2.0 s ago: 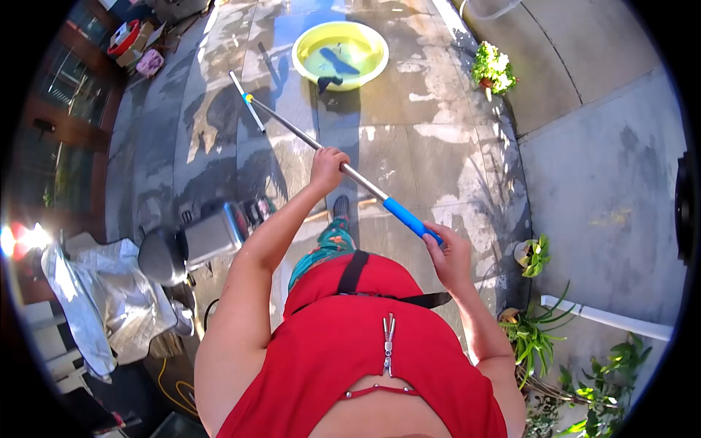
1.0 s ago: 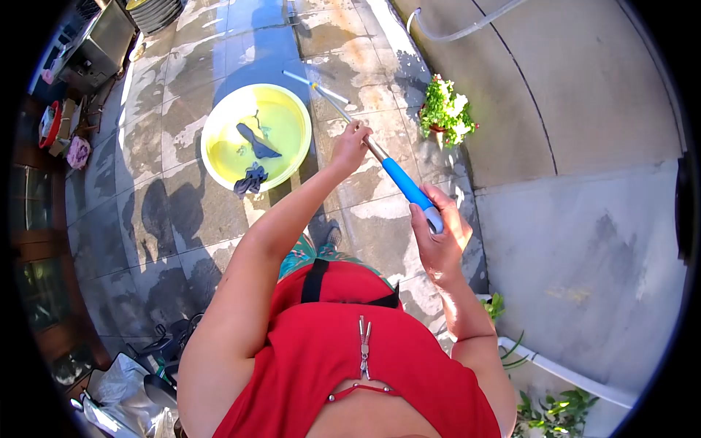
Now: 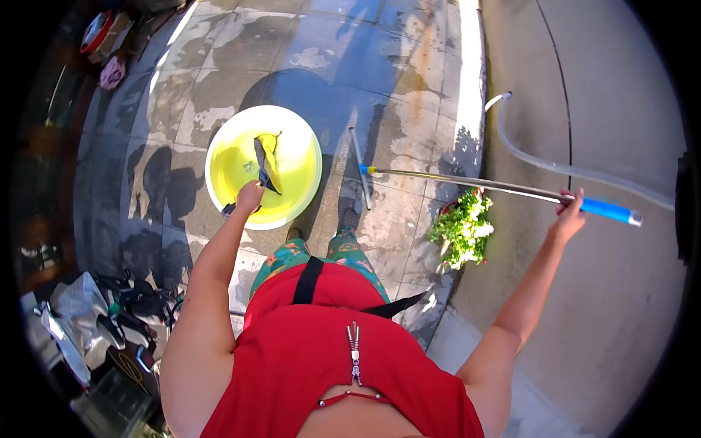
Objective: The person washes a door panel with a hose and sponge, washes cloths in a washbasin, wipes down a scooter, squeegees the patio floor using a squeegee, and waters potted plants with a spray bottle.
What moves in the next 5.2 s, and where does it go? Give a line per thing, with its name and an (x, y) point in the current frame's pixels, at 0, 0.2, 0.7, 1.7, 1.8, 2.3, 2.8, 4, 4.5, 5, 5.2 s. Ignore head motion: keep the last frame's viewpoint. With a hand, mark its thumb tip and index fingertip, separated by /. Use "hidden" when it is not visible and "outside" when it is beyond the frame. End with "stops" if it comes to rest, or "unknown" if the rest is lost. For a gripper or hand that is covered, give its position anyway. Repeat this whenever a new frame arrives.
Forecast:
long squeegee with blue grip: (482, 184) (494, 177) (479, 165) stops
bunch of black and yellow cloths: (267, 164) (267, 164) (267, 164) (258, 190) (263, 185) (273, 187) (282, 174) (274, 173) (287, 163) (276, 170) (274, 173)
left hand: (266, 190)/(261, 184) (246, 217)/(241, 214) (269, 222)/(266, 219) (248, 192)/(247, 193) (250, 179)/(249, 180) (282, 184)/(271, 185) (273, 161)/(273, 170) (259, 168)/(250, 171) (287, 160)/(284, 159) (260, 166)/(254, 164) (260, 176)/(249, 169)
right hand: (581, 190)/(572, 191) (595, 184)/(594, 190) (411, 158)/(413, 148) (272, 185)/(270, 184) (276, 189)/(278, 189) (276, 173)/(277, 173) (273, 163)/(268, 166) (274, 166)/(277, 166) (283, 150)/(277, 160) (276, 157)/(277, 155) (288, 166)/(285, 154)

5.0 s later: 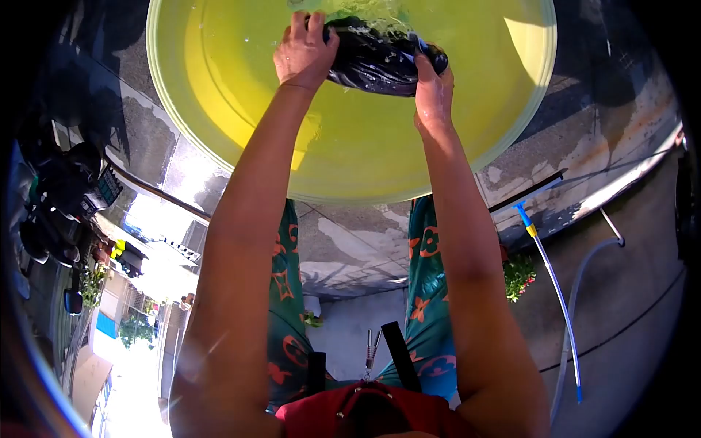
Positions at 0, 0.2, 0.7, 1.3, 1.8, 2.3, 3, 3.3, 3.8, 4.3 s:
bunch of black and yellow cloths: (375, 60) (359, 48) (410, 104) (356, 47) (352, 56) (355, 310) hidden hidden hidden hidden
left hand: (344, 34)/(329, 16) (322, 44)/(302, 8) (444, 171)/(442, 156) (314, 59)/(327, 39) (308, 81)/(306, 68) (335, 137)/(382, 151) unknown
right hand: (414, 54)/(416, 44) (409, 74)/(427, 45) (429, 61)/(389, 61) (397, 55)/(412, 49) (408, 45)/(407, 34) (316, 418)/(358, 429) unknown

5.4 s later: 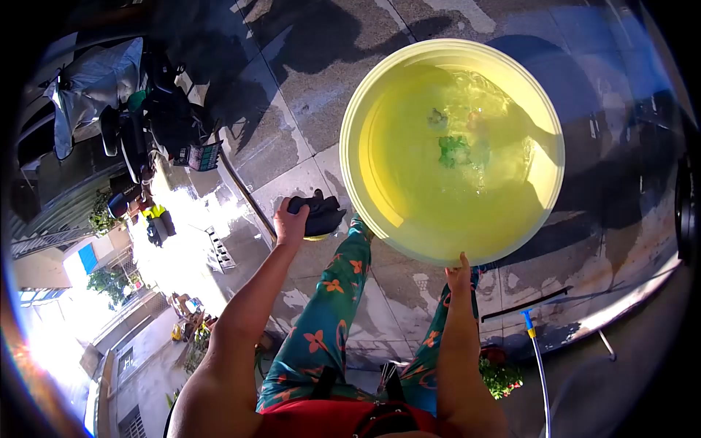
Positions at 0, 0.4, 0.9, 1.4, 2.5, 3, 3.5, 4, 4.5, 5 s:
large pale yellow washbasin: (452, 152) (448, 145) (405, 81) (411, 127) (316, 213) (276, 180) (231, 122) (226, 142) (307, 160) (251, 202)
bunch of black and yellow cloths: (315, 216) (259, 245) (204, 260) (270, 337) (243, 350) (212, 309) (180, 274) (175, 285) (169, 296) (171, 305)
left hand: (306, 207)/(298, 203) (245, 237)/(242, 233) (194, 259)/(196, 258) (253, 331)/(252, 329) (235, 347)/(236, 348) (203, 304)/(204, 304) (170, 271)/(172, 272) (168, 281)/(169, 281) (159, 293)/(160, 290) (158, 303)/(163, 303)
right hand: (461, 257)/(460, 256) (466, 253)/(462, 249) (408, 71)/(410, 72) (423, 232)/(436, 220) (285, 259)/(298, 254) (204, 174)/(217, 177) (169, 161)/(172, 158) (180, 196)/(182, 190) (274, 224)/(292, 220) (203, 214)/(213, 209)

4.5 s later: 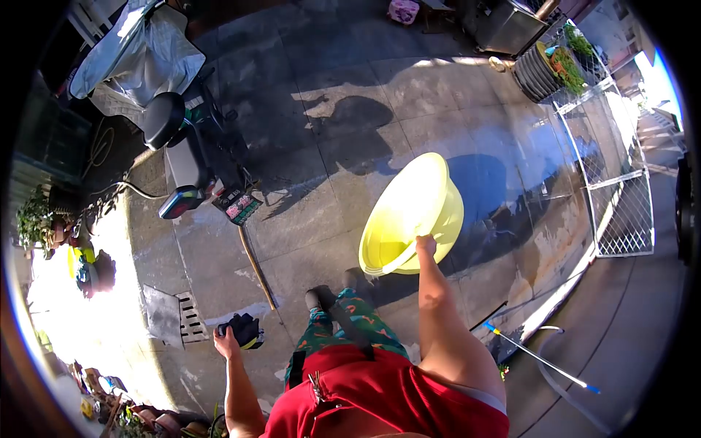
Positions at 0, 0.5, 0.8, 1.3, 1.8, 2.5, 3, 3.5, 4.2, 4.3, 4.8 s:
large pale yellow washbasin: (412, 215) (387, 231) (340, 234) (213, 317) (155, 361) (88, 287) (77, 236) (68, 204) (73, 160) (70, 153) (77, 126)
bunch of black and yellow cloths: (242, 331) (240, 344) (228, 353) (209, 393) (213, 415) (169, 398) (124, 358) (71, 288) (69, 271) (64, 262) (50, 214)
left hand: (229, 326)/(216, 327) (219, 342)/(213, 347) (208, 353)/(205, 358) (196, 394)/(198, 398) (202, 421)/(211, 426) (164, 411)/(173, 413) (117, 365)/(125, 371) (65, 296)/(69, 298) (62, 277)/(67, 281) (58, 266)/(63, 270) (46, 217)/(48, 221)
right hand: (413, 238)/(422, 236) (406, 218)/(407, 218) (369, 239)/(369, 242) (184, 326)/(190, 319) (118, 343)/(123, 341) (66, 278)/(69, 274) (55, 214)/(58, 214) (52, 184)/(55, 183) (62, 144)/(63, 142) (60, 139)/(61, 137) (67, 114)/(68, 110)

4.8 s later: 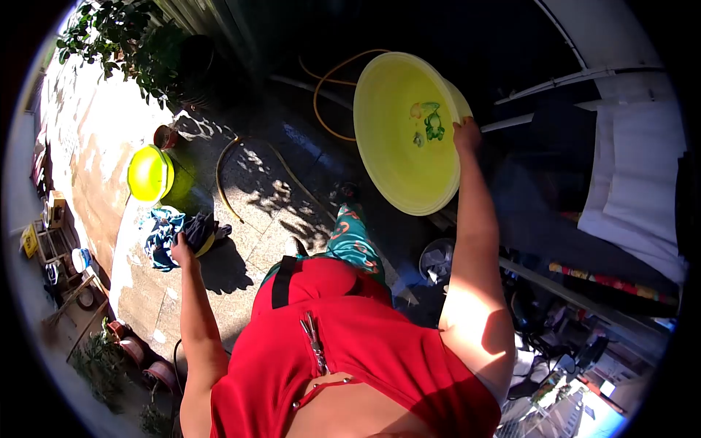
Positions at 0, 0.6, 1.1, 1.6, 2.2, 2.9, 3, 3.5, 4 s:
large pale yellow washbasin: (412, 132) (431, 87) (447, 85) stops
bunch of black and yellow cloths: (202, 233) (274, 171) (288, 158) (241, 235) (234, 332) (220, 307) (217, 304) (213, 296) (213, 309)
left hand: (180, 232)/(181, 236) (247, 163)/(247, 165) (264, 153)/(265, 154) (220, 244)/(223, 247) (224, 345)/(231, 346) (210, 325)/(220, 328) (208, 321)/(218, 322) (203, 311)/(212, 312) (205, 326)/(212, 327)
right hand: (453, 124)/(463, 121) (465, 65)/(467, 59) (435, 89)/(438, 80) (347, 129)/(345, 123) (212, 194)/(209, 188) (162, 184)/(167, 174) (160, 183)/(166, 172) (156, 174)/(159, 176) (157, 164)/(160, 162)

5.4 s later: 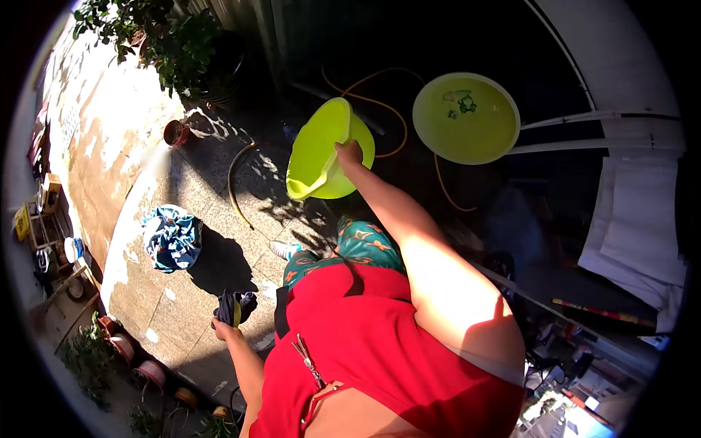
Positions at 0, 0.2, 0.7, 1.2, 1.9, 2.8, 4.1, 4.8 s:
bunch of black and yellow cloths: (233, 309) (249, 285) (280, 204) (289, 218) (259, 331) (266, 437) outside (179, 424)
small lime green basin: (329, 151) (382, 133) (452, 130) (456, 135) stops
left hand: (212, 314)/(220, 314) (224, 285)/(231, 289) (253, 201)/(256, 202) (264, 217)/(265, 218) (247, 349)/(248, 345) outside/(270, 436) outside (183, 415)/(184, 417)
right hand: (334, 144)/(345, 143) (396, 136)/(407, 132) (480, 120)/(483, 112) (429, 169)/(429, 165) (330, 216)/(326, 209) outside outside (185, 425)/(179, 421)

